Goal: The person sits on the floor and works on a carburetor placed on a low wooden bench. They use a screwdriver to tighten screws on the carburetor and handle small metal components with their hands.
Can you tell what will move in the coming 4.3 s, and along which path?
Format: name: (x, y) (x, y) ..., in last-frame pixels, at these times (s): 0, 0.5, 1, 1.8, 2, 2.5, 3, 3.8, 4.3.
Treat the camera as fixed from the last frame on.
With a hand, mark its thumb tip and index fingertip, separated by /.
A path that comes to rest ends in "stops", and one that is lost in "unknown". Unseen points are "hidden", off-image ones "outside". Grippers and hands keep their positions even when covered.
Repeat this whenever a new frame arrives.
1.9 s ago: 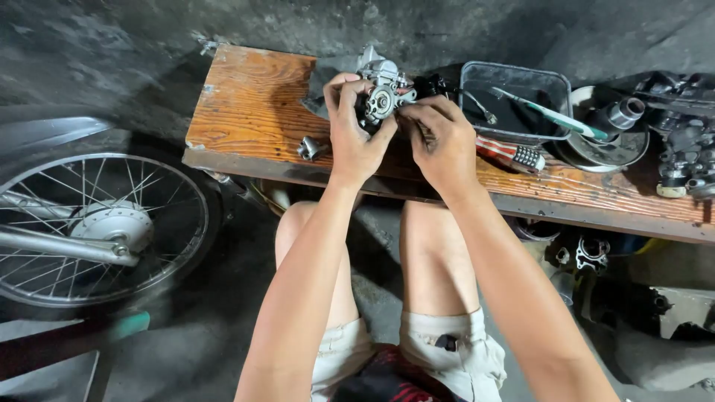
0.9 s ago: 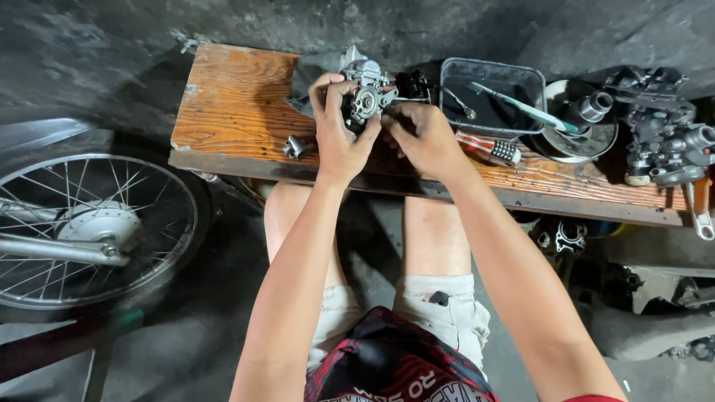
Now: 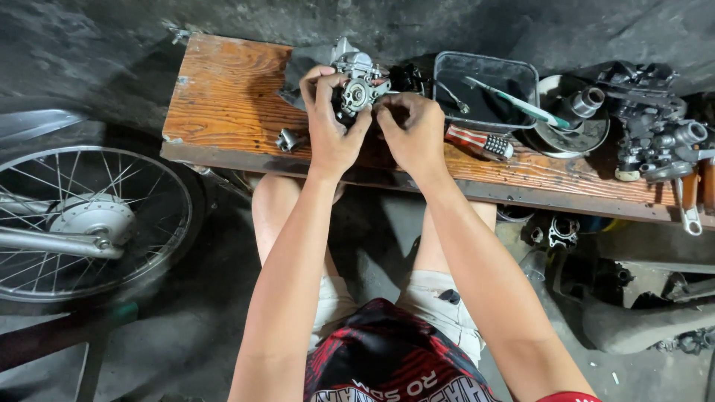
left hand: (366, 111)/(346, 80) (363, 110)/(341, 80) (356, 110)/(337, 79) (356, 116)/(338, 78) (354, 117)/(339, 78) (351, 116)/(336, 76) stops
right hand: (383, 112)/(382, 108) (425, 150)/(424, 142) (375, 119)/(362, 98) (370, 123)/(367, 104) (376, 121)/(373, 103) (372, 121)/(370, 103) (375, 123)/(368, 108) (371, 120)/(372, 111) (368, 113)/(376, 113)

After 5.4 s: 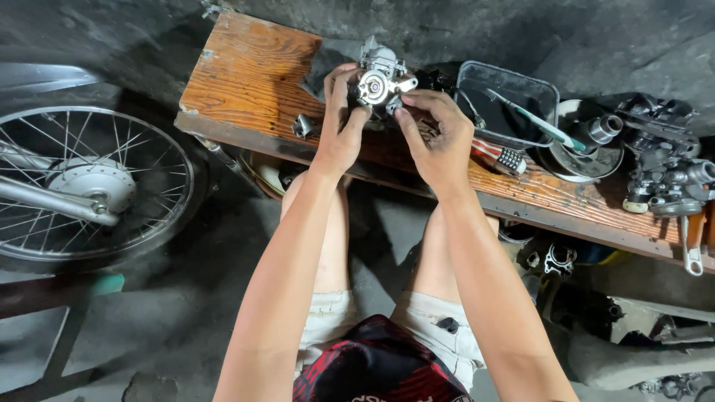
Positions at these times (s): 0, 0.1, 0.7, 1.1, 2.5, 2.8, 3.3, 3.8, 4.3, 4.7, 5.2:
right hand: (401, 115)/(403, 101) (400, 116)/(403, 101) (396, 114)/(399, 98) (393, 115)/(389, 99) (394, 126)/(397, 99) (390, 121)/(392, 89) (393, 120)/(397, 92) (400, 119)/(401, 100) (396, 116)/(394, 98) (392, 109)/(391, 94) (390, 106)/(391, 93)

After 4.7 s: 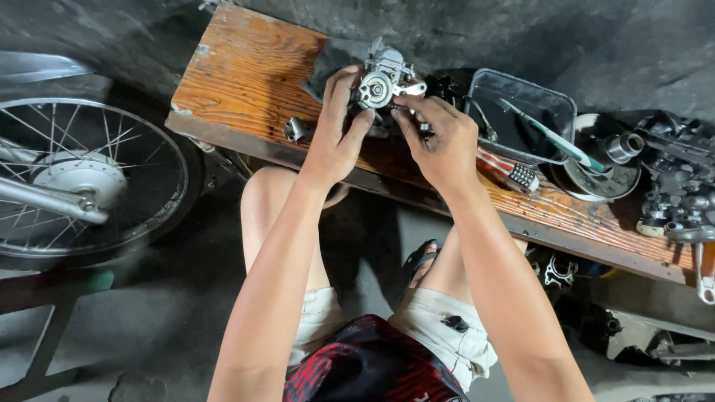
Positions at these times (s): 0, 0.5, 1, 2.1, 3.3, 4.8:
left hand: (369, 116)/(364, 73) (379, 128)/(360, 71) (380, 110)/(360, 65) (386, 109)/(390, 97) (389, 107)/(391, 96) (371, 121)/(385, 90)
right hand: (400, 116)/(399, 101) (398, 113)/(399, 99) (407, 141)/(407, 111) (395, 166)/(401, 115) (394, 168)/(400, 116) (396, 147)/(401, 91)

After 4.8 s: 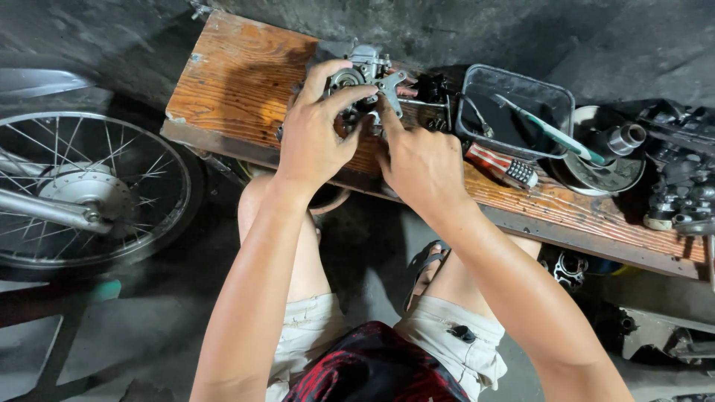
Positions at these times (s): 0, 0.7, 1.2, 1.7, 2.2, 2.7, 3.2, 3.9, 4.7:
small silver metal cover: hidden (428, 145) (414, 169) (398, 158) (390, 150) (377, 115) (367, 106) (366, 106) hidden
left hand: (361, 123)/(373, 92) (369, 128)/(355, 70) (402, 174)/(400, 163) (383, 162)/(383, 163) (382, 161)/(379, 157) (364, 143)/(341, 129) (350, 129)/(325, 78) (378, 117)/(348, 71) (364, 118)/(355, 75)
right hand: (388, 149)/(391, 93) (416, 160)/(432, 101) (402, 184)/(420, 111) (391, 175)/(406, 156) (387, 161)/(400, 140) (379, 126)/(385, 104) (370, 115)/(373, 95) (382, 124)/(373, 95) (382, 122)/(371, 103)

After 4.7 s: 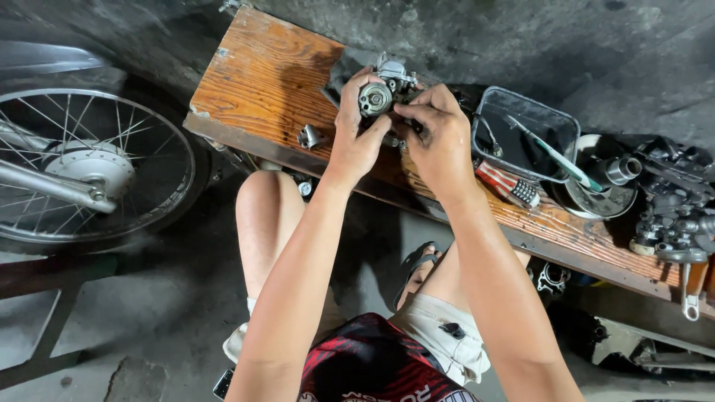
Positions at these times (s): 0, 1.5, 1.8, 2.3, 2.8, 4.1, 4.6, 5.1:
right hand: (404, 129)/(396, 111) (404, 123)/(414, 111) (405, 122)/(415, 113) (408, 119)/(412, 114) (406, 114)/(429, 107) (418, 115)/(403, 103) (455, 172)/(453, 162) (429, 136)/(430, 127)

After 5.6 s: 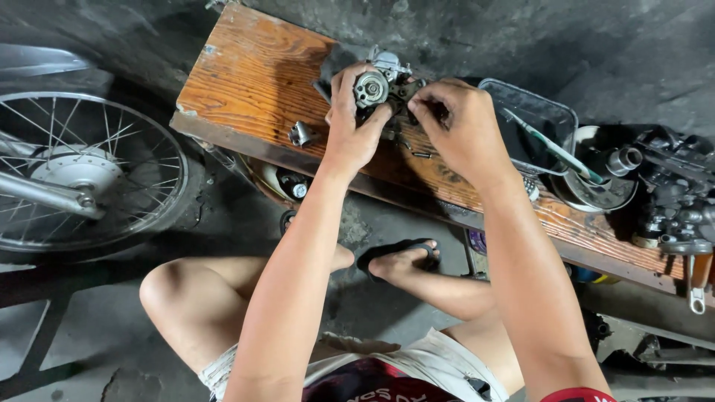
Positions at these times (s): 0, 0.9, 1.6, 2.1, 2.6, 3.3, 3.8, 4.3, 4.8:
screwdriver with flag-patterned handle: (525, 188) (525, 188) (525, 188) (520, 176) (535, 113) (500, 113) (487, 100) (467, 52) (499, 63)
left hand: (384, 110)/(372, 70) (385, 105)/(375, 65) (396, 98)/(381, 66) (399, 95)/(384, 62) (392, 104)/(381, 65) (393, 94)/(381, 61) (393, 100)/(378, 62) stops
right hand: (419, 108)/(417, 102) (415, 103)/(410, 94) (522, 176)/(532, 166) (510, 195)/(523, 168) (520, 135)/(558, 108) (492, 132)/(521, 111) (486, 122)/(509, 81) (490, 33)/outside (454, 46)/(487, 20)

